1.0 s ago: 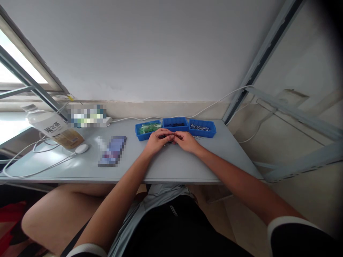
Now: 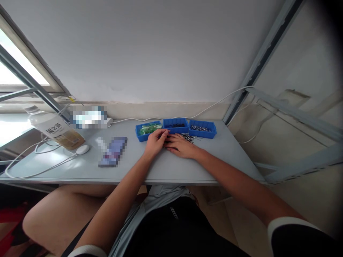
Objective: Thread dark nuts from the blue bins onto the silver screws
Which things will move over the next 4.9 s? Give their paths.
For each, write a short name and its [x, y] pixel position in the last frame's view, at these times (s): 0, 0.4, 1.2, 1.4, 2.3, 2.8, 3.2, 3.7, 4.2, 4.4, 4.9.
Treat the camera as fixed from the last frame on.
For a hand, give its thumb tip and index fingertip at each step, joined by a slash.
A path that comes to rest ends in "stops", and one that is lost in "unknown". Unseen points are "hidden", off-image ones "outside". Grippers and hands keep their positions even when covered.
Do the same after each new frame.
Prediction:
left hand: [167, 132]/[169, 132] [167, 132]/[169, 132] [168, 132]/[170, 133] [168, 132]/[170, 132] [171, 135]/[170, 130] stops
right hand: [168, 149]/[162, 147] [173, 143]/[169, 143] [175, 139]/[171, 139] [175, 137]/[172, 136] [173, 137]/[175, 133] [172, 138]/[171, 137] [173, 137]/[172, 141] [173, 138]/[173, 143] [173, 139]/[173, 144] [172, 138]/[172, 144] [174, 137]/[172, 139]

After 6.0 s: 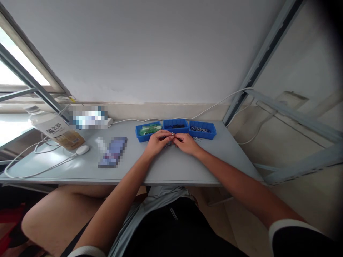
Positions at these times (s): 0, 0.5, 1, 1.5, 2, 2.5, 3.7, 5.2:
right hand: [174, 139]/[173, 144] [173, 139]/[170, 139] [173, 139]/[172, 144] [173, 140]/[172, 145] [173, 139]/[170, 138] [173, 139]/[172, 144] [171, 146]/[169, 146] [177, 141]/[171, 137]

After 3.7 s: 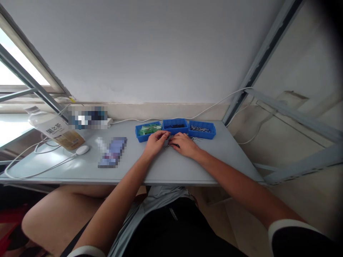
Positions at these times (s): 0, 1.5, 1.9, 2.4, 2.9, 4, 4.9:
right hand: [171, 146]/[168, 146] [177, 141]/[170, 137] [175, 138]/[173, 132] [173, 139]/[170, 139] [172, 138]/[171, 139] [172, 138]/[171, 142] [172, 138]/[172, 144]

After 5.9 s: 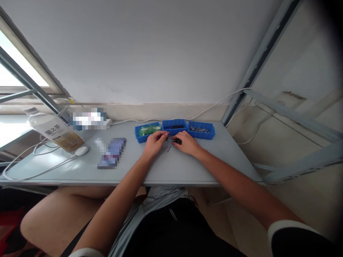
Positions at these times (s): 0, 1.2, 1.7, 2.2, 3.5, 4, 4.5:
left hand: [168, 134]/[169, 134] [171, 137]/[172, 134] [172, 139]/[172, 136] [170, 137]/[169, 136] [172, 138]/[171, 137] [171, 137]/[172, 136] [173, 141]/[173, 138]
right hand: [174, 143]/[172, 141] [174, 138]/[172, 132] [173, 138]/[173, 130] [172, 139]/[171, 134] [172, 140]/[171, 141] stops

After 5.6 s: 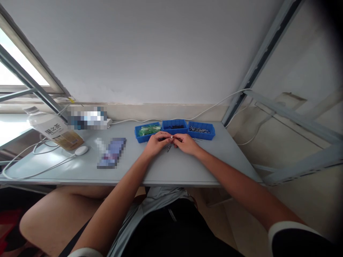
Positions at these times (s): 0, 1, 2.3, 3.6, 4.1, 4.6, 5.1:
silver screw: [173, 138] [179, 129] hidden hidden hidden hidden hidden
left hand: [172, 140]/[173, 138] [167, 134]/[168, 134] [167, 135]/[169, 135] [171, 141]/[173, 134] [173, 138]/[174, 138] stops
right hand: [172, 140]/[171, 143] [182, 127]/[178, 130] [172, 143]/[168, 144] [173, 137]/[173, 133] [172, 142]/[170, 142] [173, 140]/[173, 146] [173, 141]/[174, 146]

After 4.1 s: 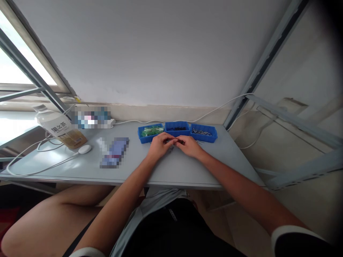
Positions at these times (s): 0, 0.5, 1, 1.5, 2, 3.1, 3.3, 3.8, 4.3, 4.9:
silver screw: [176, 139] [177, 139] [177, 139] [176, 139] [176, 139] [177, 139] [177, 140] [175, 137] [179, 132] hidden
right hand: [175, 143]/[173, 143] [175, 141]/[176, 147] [176, 142]/[176, 147] [174, 141]/[174, 148] [175, 141]/[174, 146] [175, 142]/[174, 146] [175, 144]/[174, 149] [174, 140]/[174, 146] [180, 130]/[178, 135] [178, 144]/[174, 143]

